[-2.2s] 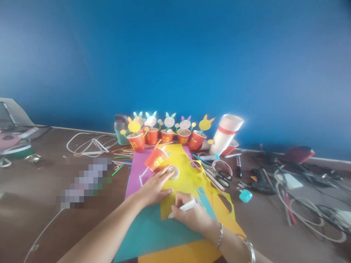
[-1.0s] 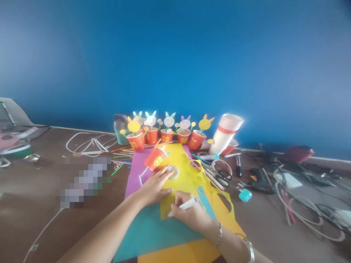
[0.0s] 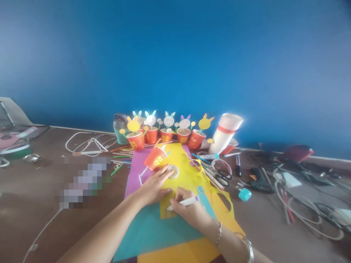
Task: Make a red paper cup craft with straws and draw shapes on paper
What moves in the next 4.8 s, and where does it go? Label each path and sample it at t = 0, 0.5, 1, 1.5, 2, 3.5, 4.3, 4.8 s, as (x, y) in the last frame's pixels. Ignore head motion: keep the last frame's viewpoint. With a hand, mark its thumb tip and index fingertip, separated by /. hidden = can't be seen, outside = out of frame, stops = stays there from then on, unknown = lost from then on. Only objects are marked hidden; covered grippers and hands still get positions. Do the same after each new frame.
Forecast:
right hand: (173, 201)/(179, 205) (173, 204)/(181, 207) (172, 204)/(180, 207) (172, 202)/(179, 206) (179, 198)/(186, 202) (180, 199)/(187, 201) (179, 203)/(186, 205) (178, 203)/(185, 205)

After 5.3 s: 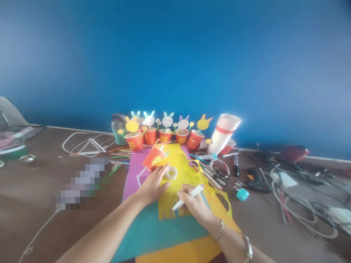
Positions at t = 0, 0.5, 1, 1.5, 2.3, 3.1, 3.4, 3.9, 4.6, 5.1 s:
white marker pen with purple end: (188, 197) (201, 182) (209, 176) (220, 161) (213, 157) (194, 156) (201, 153) (200, 162) (199, 171) (202, 166)
left hand: (168, 182)/(169, 165) (170, 179)/(170, 164) (170, 179)/(175, 163) (188, 175)/(197, 171) (187, 176)/(187, 180) (186, 176)/(187, 180) (186, 172)/(188, 166) (184, 165)/(186, 166) (189, 170)/(191, 172) (186, 171)/(191, 162)
right hand: (177, 192)/(184, 200) (198, 176)/(192, 175) (205, 171)/(202, 171) (220, 157)/(220, 166) (215, 161)/(205, 163) (197, 161)/(194, 165) (200, 159)/(196, 163) (204, 162)/(198, 164) (200, 170)/(199, 176) (206, 165)/(201, 169)

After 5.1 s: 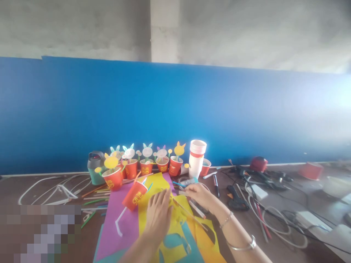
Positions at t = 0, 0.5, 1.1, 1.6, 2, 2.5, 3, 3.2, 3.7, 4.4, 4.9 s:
white marker pen with purple end: (184, 194) (181, 193) (179, 191) (178, 191) (178, 191) (178, 190) (178, 191) (180, 192) (163, 220) (166, 203) (167, 222)
left hand: (168, 203)/(172, 192) (162, 202)/(168, 201) (160, 187)/(165, 181) (157, 240)/(160, 246) (152, 239)/(160, 239) (149, 233)/(159, 228) (148, 233)/(159, 222) (147, 230)/(159, 223) (154, 230)/(159, 214) (144, 222)/(151, 219) (140, 230)/(153, 225)
right hand: (187, 192)/(183, 197) (187, 197)/(182, 193) (184, 198)/(181, 197) (186, 199)/(182, 194) (185, 198)/(182, 195) (182, 197)/(180, 195) (182, 197)/(181, 196) (184, 196)/(183, 196) (162, 220)/(158, 222) (166, 196)/(164, 206) (155, 220)/(163, 225)

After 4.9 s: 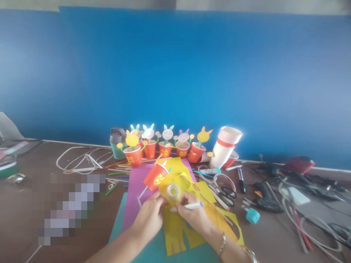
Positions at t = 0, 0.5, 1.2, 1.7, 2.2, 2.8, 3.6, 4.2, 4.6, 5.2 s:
right hand: (176, 203)/(183, 209) (174, 205)/(182, 210) (173, 205)/(180, 210) (172, 206)/(181, 211) (172, 206)/(181, 211) (174, 205)/(180, 210) (177, 205)/(183, 209) (179, 207)/(184, 209) stops

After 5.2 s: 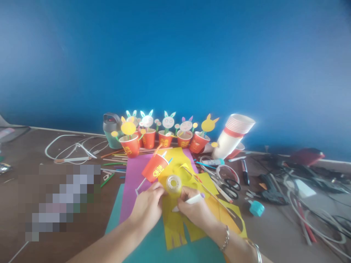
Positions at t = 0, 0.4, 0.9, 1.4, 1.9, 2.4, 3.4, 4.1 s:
white marker pen with purple end: (189, 202) (188, 203) (186, 202) (194, 193) (193, 198) stops
left hand: (158, 196)/(168, 197) (158, 196)/(167, 197) (158, 196)/(168, 197) (158, 196)/(170, 197) (174, 211)/(169, 196) (179, 229)/(167, 197) (179, 227)/(167, 197) (181, 225)/(168, 197)
right hand: (179, 203)/(185, 204) (178, 202)/(184, 205) (176, 201)/(182, 205) (182, 186)/(190, 196) (184, 194)/(191, 199) stops

